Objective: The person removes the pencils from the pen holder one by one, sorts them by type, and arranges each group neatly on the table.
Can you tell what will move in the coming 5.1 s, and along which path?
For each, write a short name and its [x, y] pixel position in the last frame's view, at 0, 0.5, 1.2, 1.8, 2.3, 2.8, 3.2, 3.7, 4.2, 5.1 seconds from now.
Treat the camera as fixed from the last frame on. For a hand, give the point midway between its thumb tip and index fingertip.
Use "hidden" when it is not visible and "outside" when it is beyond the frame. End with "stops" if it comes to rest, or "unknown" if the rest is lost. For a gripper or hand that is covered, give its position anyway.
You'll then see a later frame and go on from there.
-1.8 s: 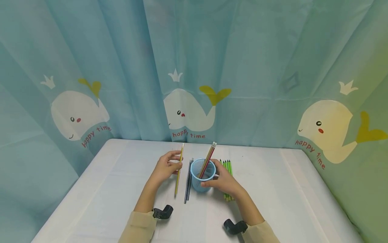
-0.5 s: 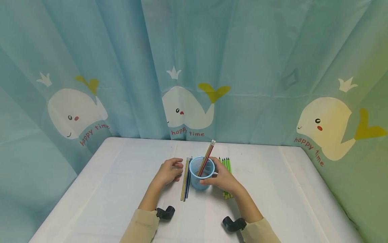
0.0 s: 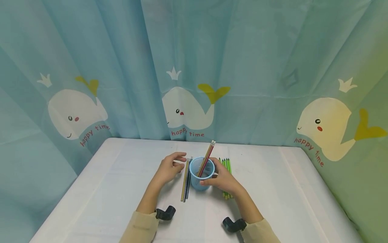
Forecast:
yellow pencil: [206, 159] [206, 159] [199, 158] [195, 158] [188, 155] [184, 152] [181, 151] [175, 151] [174, 154] [175, 167]
left hand: [184, 160] [201, 161] [204, 165] [197, 160] [186, 152] [180, 146] [177, 144] [172, 143] [172, 145] [176, 155]

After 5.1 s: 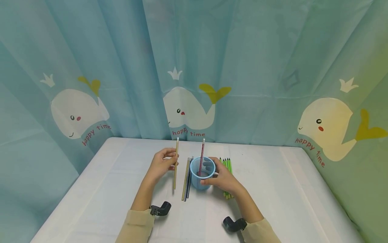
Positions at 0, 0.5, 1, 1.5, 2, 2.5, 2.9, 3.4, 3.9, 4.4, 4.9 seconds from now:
yellow pencil: [176, 166] [178, 170] [178, 175] [179, 179] stops
left hand: [177, 154] [179, 160] [180, 165] [184, 169] [183, 168] [186, 161] [195, 155] [203, 160] [204, 162] [203, 160] [202, 156]

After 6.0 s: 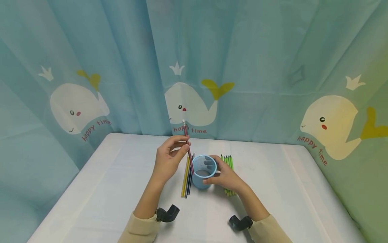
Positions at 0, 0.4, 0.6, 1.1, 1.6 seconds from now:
red pencil: [189, 148] [181, 150] [180, 152] [179, 157] [180, 168]
left hand: [188, 143] [182, 143] [180, 144] [180, 143] [181, 151]

